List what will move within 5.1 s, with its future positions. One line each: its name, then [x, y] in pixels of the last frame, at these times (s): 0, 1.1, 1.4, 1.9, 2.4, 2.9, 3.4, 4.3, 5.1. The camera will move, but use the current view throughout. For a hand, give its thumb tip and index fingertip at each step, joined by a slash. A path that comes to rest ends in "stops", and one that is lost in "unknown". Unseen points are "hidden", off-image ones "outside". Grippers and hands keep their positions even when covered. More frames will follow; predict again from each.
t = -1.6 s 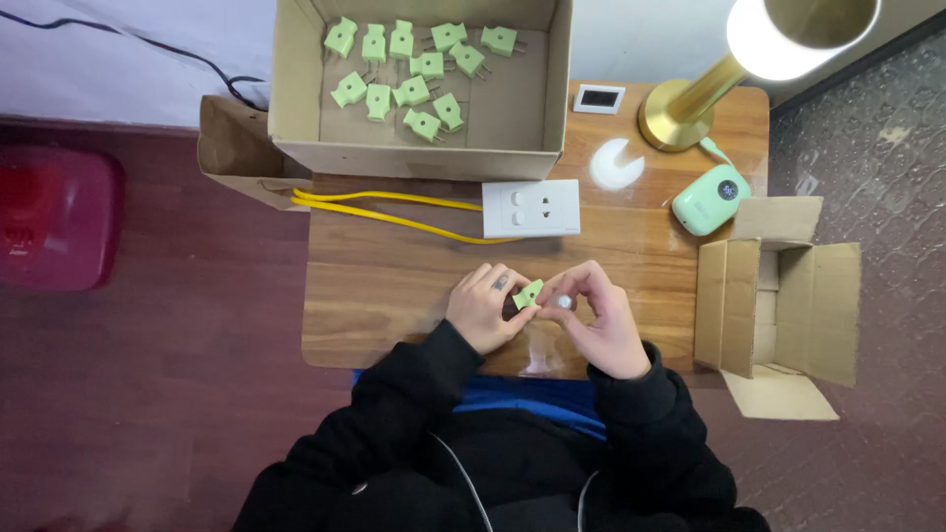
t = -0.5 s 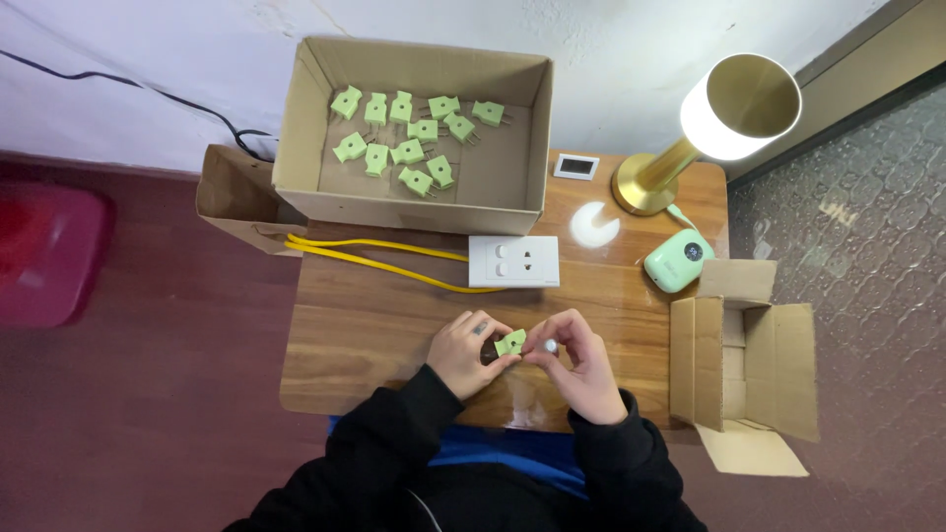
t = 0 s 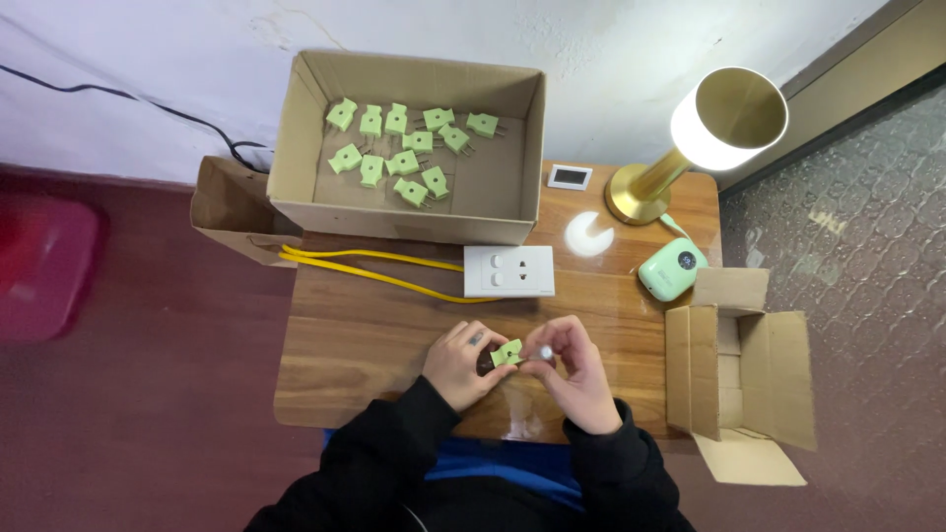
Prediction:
right hand: [517, 363]/[536, 345] [533, 357]/[519, 330] [526, 350]/[532, 339] [515, 357]/[541, 344] [530, 349]/[524, 323] [543, 345]/[526, 339] [524, 355]/[543, 347] [551, 342]/[529, 321] [536, 350]/[530, 322]

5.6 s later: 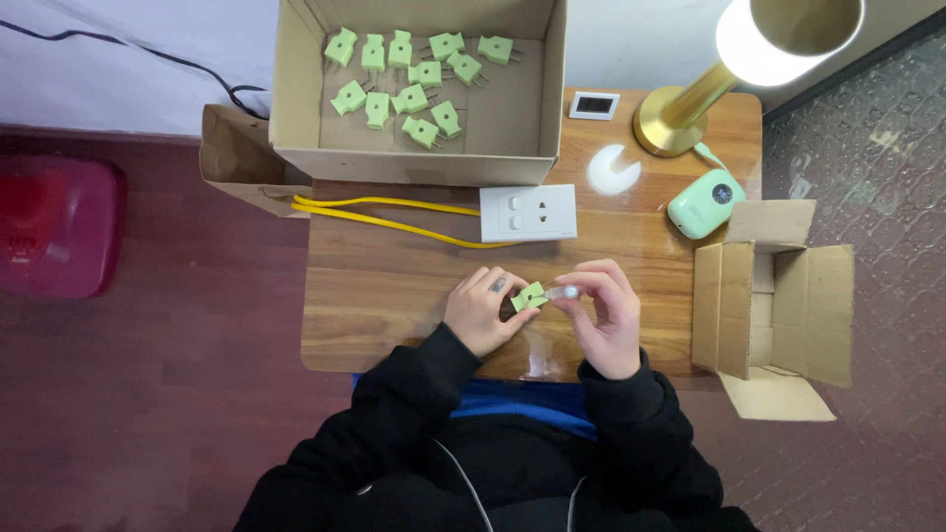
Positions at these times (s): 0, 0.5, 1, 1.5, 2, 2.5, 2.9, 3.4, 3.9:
green plug cover: [529, 297] [529, 296] [530, 296] [530, 295] [530, 293] [526, 308] [527, 307] [541, 290] [541, 280]
clear-handled screwdriver: [554, 294] [631, 290] [640, 263] stops
metal plug prong: hidden [546, 282] [546, 283] hidden hidden hidden [548, 302] stops
metal plug prong: hidden [550, 291] [550, 291] hidden hidden hidden [548, 313] stops
right hand: [552, 295]/[559, 279] [632, 302]/[655, 303] [646, 296]/[656, 289] [597, 301]/[593, 300] [575, 293]/[569, 287] [556, 304]/[552, 295] [536, 316]/[538, 292] [544, 307]/[554, 281] [554, 291]/[553, 275]

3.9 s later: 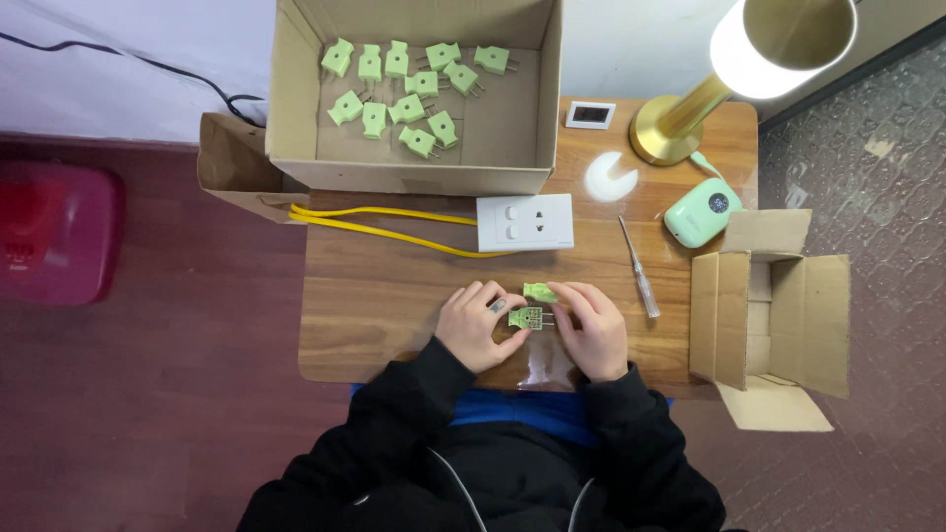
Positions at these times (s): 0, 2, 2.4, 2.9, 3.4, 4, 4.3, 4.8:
green plug cover: [540, 291] [590, 276] stops
metal plug prong: [548, 313] [550, 315] [551, 315] [549, 313] [561, 300] [570, 292] stops
right hand: [553, 302]/[552, 286] outside [520, 393]/[544, 402] [555, 311]/[551, 311] [568, 305]/[567, 305] [581, 300]/[578, 300] [551, 323]/[549, 320] [552, 322]/[550, 319]

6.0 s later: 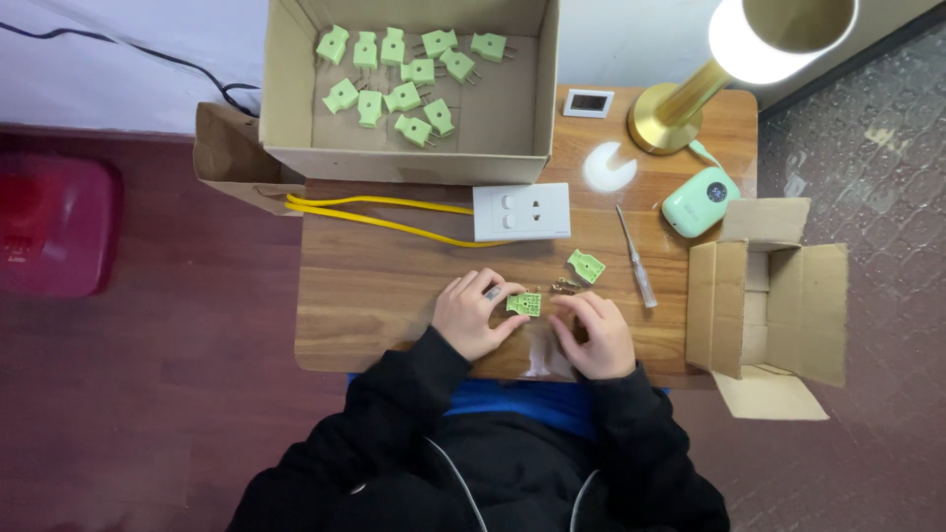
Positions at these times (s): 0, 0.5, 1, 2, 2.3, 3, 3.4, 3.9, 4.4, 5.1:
metal plug prong: [562, 290] [562, 290] [562, 290] [562, 290] [562, 290] [562, 290] [562, 288] [546, 307] stops
yellow power cable: [372, 222] [372, 222] [372, 224] [361, 267] stops
left hand: [526, 318]/[522, 292] [529, 321]/[525, 296] [470, 251]/[467, 246] [495, 308]/[502, 301] [491, 304]/[501, 301] [492, 304]/[506, 300] [493, 303]/[505, 301] [488, 303]/[504, 300] [491, 303]/[504, 301] [498, 308]/[504, 305]
right hand: [553, 318]/[553, 302] [542, 319]/[543, 295] [542, 321]/[541, 298] [543, 317]/[543, 296] [543, 316]/[545, 296] [545, 313]/[547, 293] [570, 296]/[567, 292] [556, 307]/[551, 306] [567, 310]/[547, 312] [549, 317]/[540, 308]

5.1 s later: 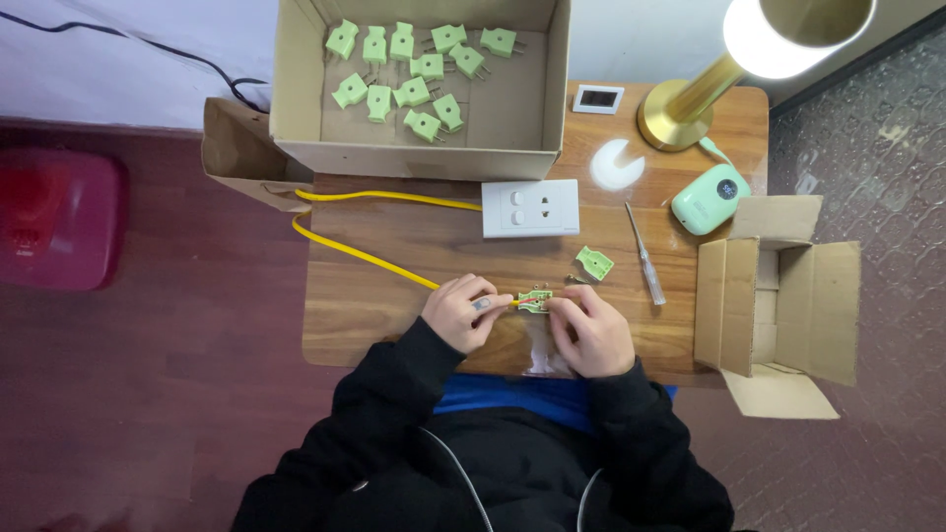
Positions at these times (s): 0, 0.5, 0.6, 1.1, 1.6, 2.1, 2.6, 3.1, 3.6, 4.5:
green plug cover: [594, 263] [594, 263] [594, 263] [594, 263] [594, 263] [594, 263] [594, 263] [593, 261] [593, 257] [603, 291]
metal plug prong: [576, 279] [572, 278] [572, 277] [546, 294] [545, 295] [545, 296] [545, 297] [553, 298] stops
right hand: [555, 314]/[547, 305] [584, 283]/[581, 283] [585, 282]/[582, 281] [564, 297]/[554, 299] [567, 300]/[557, 307] [551, 301]/[557, 305] [548, 303]/[557, 305] [592, 275]/[607, 250] [605, 269]/[602, 255] [600, 306]/[614, 285]

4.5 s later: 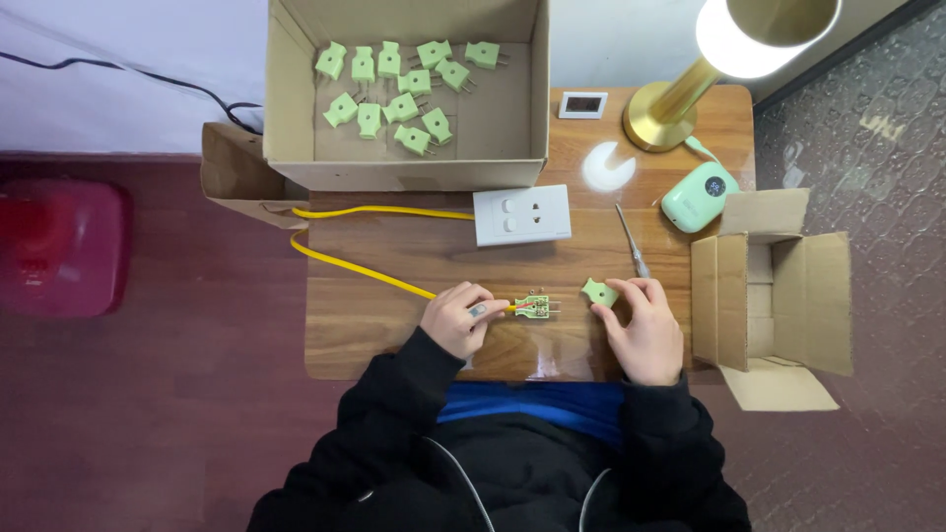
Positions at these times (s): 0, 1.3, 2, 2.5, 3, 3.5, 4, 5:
green plug cover: [599, 293] [533, 307] stops
yellow power cable: [364, 270] [365, 269] [374, 276] stops
left hand: [503, 308]/[504, 307] [507, 309]/[505, 307] [529, 322]/[536, 306] [527, 316]/[534, 312] [529, 322]/[535, 317] [529, 311]/[530, 302] [529, 291]/[523, 294] [524, 288]/[515, 288]
right hand: [597, 308]/[609, 286] [538, 318]/[537, 297] [544, 322]/[538, 321] [545, 315]/[545, 313] [538, 321]/[540, 302] stops

